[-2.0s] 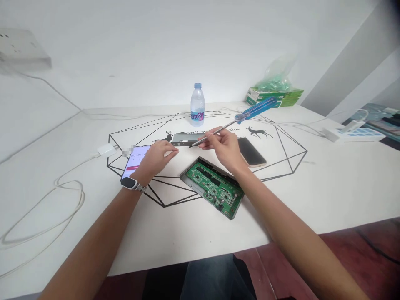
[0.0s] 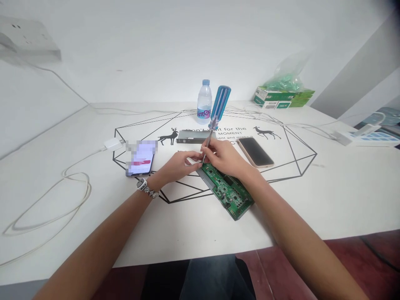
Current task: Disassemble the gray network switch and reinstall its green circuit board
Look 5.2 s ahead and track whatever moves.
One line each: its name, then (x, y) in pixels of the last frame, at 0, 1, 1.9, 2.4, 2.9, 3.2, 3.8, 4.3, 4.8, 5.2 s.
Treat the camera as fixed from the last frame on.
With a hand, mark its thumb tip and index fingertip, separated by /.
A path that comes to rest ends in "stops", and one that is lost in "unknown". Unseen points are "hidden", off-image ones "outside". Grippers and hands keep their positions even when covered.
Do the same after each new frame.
blue-handled screwdriver: (214, 122) (211, 123) (204, 120) (205, 118) (207, 120) (207, 120) (211, 119) (212, 119) (214, 121) (206, 118)
left hand: (202, 165)/(205, 162) (204, 161)/(204, 159) (206, 159)/(206, 160) (200, 164)/(204, 164) (202, 160)/(208, 160) (207, 157)/(211, 155) (211, 153)/(211, 155) (211, 153)/(209, 156) (209, 154)/(208, 156) (210, 153)/(204, 157)
right hand: (203, 149)/(204, 154) (200, 148)/(201, 154) (193, 124)/(205, 129) (197, 125)/(199, 129) (198, 125)/(200, 127) (196, 127)/(199, 127) (200, 123)/(204, 126) (200, 121)/(205, 126) (203, 142)/(208, 140) (205, 143)/(207, 144)

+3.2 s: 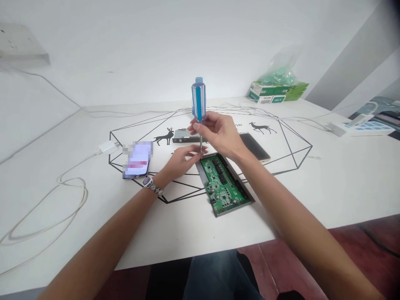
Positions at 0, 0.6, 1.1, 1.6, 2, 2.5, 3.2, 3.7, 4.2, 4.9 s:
left hand: (203, 155)/(207, 153) (206, 151)/(207, 153) (207, 151)/(205, 154) (204, 152)/(204, 154) (205, 151)/(200, 156) stops
right hand: (188, 125)/(192, 126) (192, 121)/(198, 124) (193, 119)/(198, 124) (198, 140)/(203, 138) (200, 142)/(202, 142) (201, 142)/(201, 142) stops

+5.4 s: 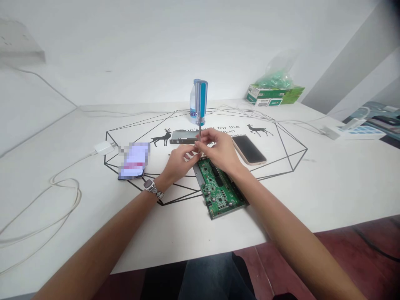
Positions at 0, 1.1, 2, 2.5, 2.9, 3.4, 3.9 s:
blue-handled screwdriver: (201, 120) (197, 120) (218, 107) (237, 106) (234, 104) (235, 159) (231, 149)
green circuit board: (219, 187) (219, 187) (219, 187) (219, 187) (219, 187) (219, 187) (210, 178)
gray metal switch tray: (220, 188) (220, 188) (220, 188) (220, 188) (220, 188) (217, 183) (210, 180)
left hand: (202, 155)/(200, 155) (201, 155)/(199, 157) (195, 156)/(194, 153) (181, 151)/(179, 154) (176, 150)/(174, 154) (199, 155)/(195, 160) (201, 151)/(195, 157)
right hand: (199, 144)/(197, 141) (198, 146)/(195, 145) (200, 135)/(204, 140) (208, 121)/(211, 129) (209, 124)/(214, 131) (240, 167)/(247, 170) (212, 172)/(220, 174)

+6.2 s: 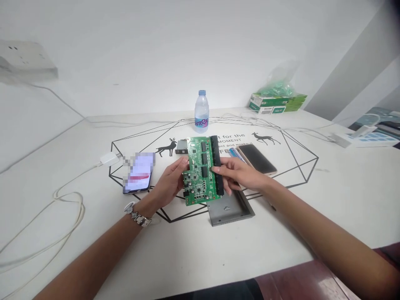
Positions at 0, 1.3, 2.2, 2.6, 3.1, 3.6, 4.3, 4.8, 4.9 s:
green circuit board: (203, 169) (214, 170) (213, 168) (213, 171) (214, 171) (215, 172) (219, 178) (214, 183) (215, 181)
left hand: (191, 159)/(198, 162) (193, 164)/(187, 185) (187, 159)/(187, 186) (193, 164)/(195, 192) (188, 162)/(188, 175) (190, 162)/(190, 178) (189, 164)/(194, 181) (189, 161)/(183, 179) (189, 161)/(186, 179)
right hand: (211, 168)/(211, 173) (219, 154)/(212, 148) (215, 162)/(208, 155) (216, 160)/(214, 146) (217, 161)/(215, 145) (215, 161)/(213, 149) (210, 170)/(201, 167) (216, 173)/(218, 179) (216, 172)/(226, 177)

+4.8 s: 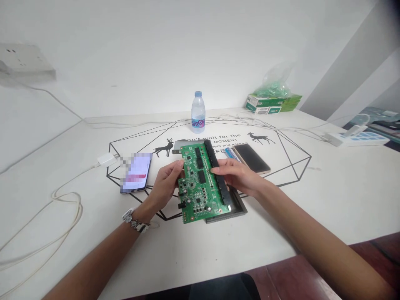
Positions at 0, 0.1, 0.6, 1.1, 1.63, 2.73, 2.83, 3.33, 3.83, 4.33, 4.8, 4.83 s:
green circuit board: (202, 181) (202, 179) (206, 159) (204, 161) (201, 173) (205, 177) (207, 181) (203, 198) (198, 202) (210, 179) (218, 156) (216, 159)
left hand: (184, 161)/(179, 179) (184, 160)/(182, 178) (184, 160)/(189, 179) (178, 158)/(180, 167) (164, 150)/(177, 165) (171, 153)/(180, 174) (174, 154)/(183, 174) (200, 170)/(203, 183) (195, 166)/(204, 178) (184, 159)/(190, 167) (184, 157)/(193, 182) (184, 157)/(195, 184)
right hand: (210, 172)/(213, 178) (210, 171)/(220, 176) (222, 167)/(221, 170) (217, 160)/(211, 146) (209, 168)/(198, 164) unknown

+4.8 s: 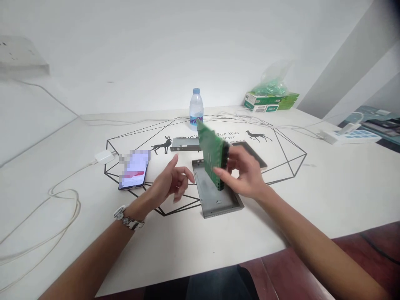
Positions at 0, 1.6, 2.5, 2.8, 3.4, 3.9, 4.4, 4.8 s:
green circuit board: (213, 155) (201, 166) (195, 164) (198, 166) (206, 164) (204, 163) (203, 156) (207, 158)
left hand: (181, 153)/(193, 180) (181, 157)/(183, 177) (159, 147)/(175, 157) (159, 149)/(179, 158) (177, 155)/(168, 193) (178, 155)/(174, 177) (180, 160)/(180, 162) (180, 166)/(182, 157)

